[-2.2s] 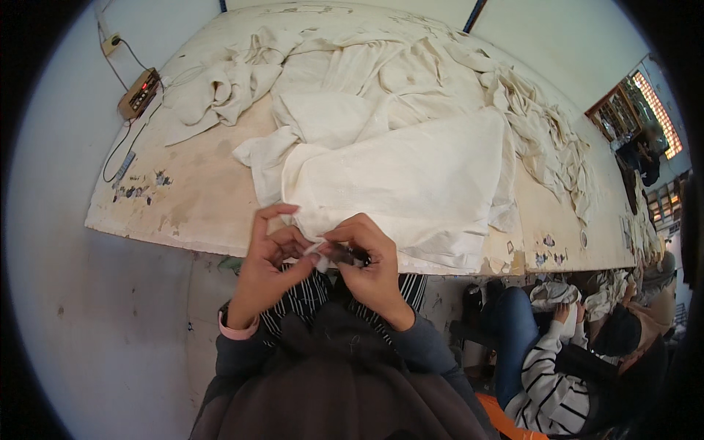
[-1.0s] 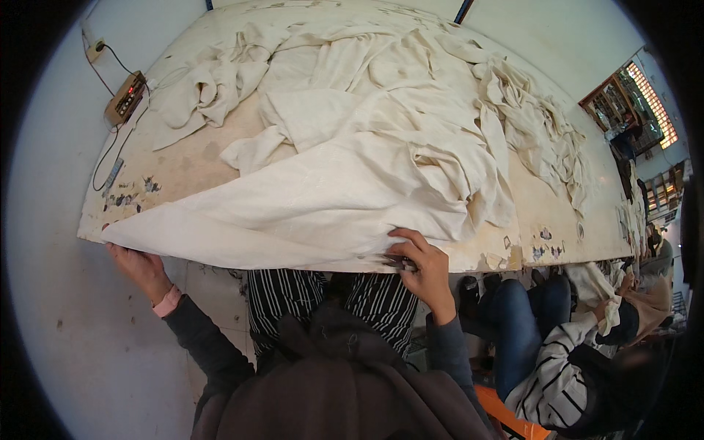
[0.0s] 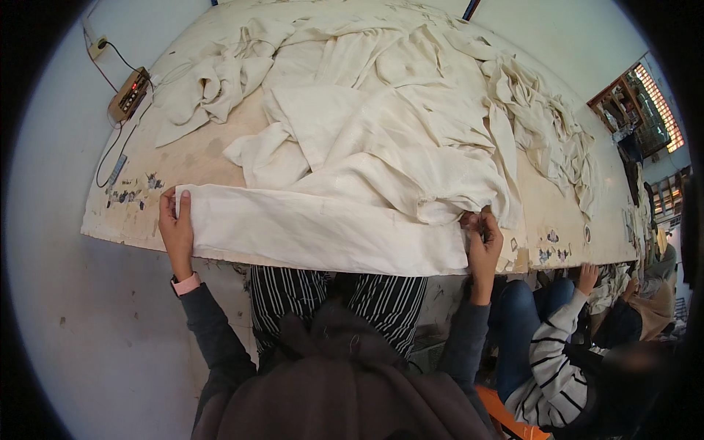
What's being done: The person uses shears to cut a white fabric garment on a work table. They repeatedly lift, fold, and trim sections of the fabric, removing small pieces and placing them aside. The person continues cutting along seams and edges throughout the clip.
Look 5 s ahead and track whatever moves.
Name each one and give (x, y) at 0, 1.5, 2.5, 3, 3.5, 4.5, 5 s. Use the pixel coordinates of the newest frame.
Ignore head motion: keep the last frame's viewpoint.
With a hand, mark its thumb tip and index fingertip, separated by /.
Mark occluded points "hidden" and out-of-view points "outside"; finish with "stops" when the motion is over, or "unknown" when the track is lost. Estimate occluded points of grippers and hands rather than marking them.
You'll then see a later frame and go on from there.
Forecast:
small dark thread snips: (480, 223) (485, 230) (423, 243) (460, 285) (437, 157) (453, 248) (537, 261)
white long-sleeved garment: (380, 203) (381, 202) (399, 198) (387, 213) (380, 220) stops
left hand: (185, 189)/(180, 187) (202, 307)/(199, 309) (224, 245)/(214, 233) (325, 283)/(339, 273) (332, 329)/(352, 317) (339, 290)/(363, 282) (342, 290)/(364, 279)
right hand: (471, 219)/(471, 220) (470, 217)/(468, 222) (421, 237)/(431, 220) (435, 290)/(430, 282) (420, 158)/(424, 151) (455, 254)/(444, 226) (522, 252)/(516, 258)

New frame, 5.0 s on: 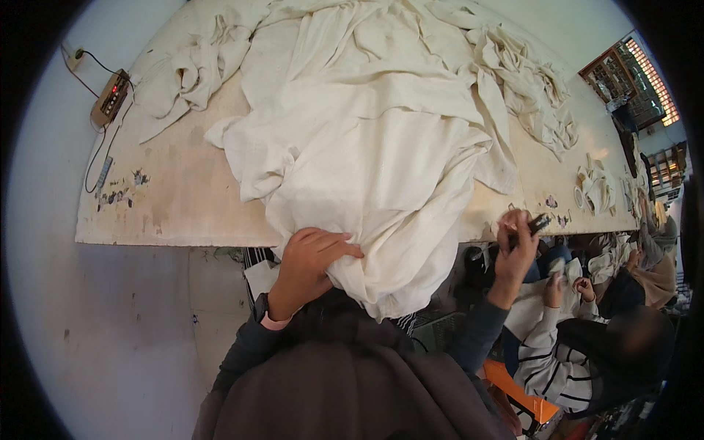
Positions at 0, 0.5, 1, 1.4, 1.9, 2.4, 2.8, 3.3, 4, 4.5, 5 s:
small dark thread snips: (536, 224) (490, 255) (430, 288) hidden hidden hidden hidden (457, 257) (456, 249) (400, 232) (389, 280)
white long-sleeved garment: (368, 192) (366, 190) (365, 193) (366, 207) (371, 215) (504, 353) (511, 420) (429, 348) (429, 348) hidden hidden
white long-sleeved garment: (357, 44) (357, 44) (357, 44) (357, 44) (357, 44) (357, 44) (357, 44) (357, 44) (346, 124) (365, 122) (364, 128)
left hand: (334, 267)/(355, 253) (346, 250)/(349, 233) (350, 250)/(354, 234) (340, 315)/(353, 299) (339, 309)/(352, 291) (406, 335)/(419, 323) (370, 200)/(369, 182) (290, 186)/(260, 165) (227, 151)/(220, 144) (339, 259)/(327, 240) (320, 250)/(335, 240)
right hand: (519, 216)/(514, 222) (366, 309)/(349, 298) (408, 283)/(408, 279) (543, 267)/(543, 265) (434, 251)/(454, 227) (542, 396)/(551, 395) (534, 413)/(542, 409) (447, 256)/(446, 243) (436, 246)/(434, 231) (370, 232)/(370, 221) (390, 279)/(379, 246)

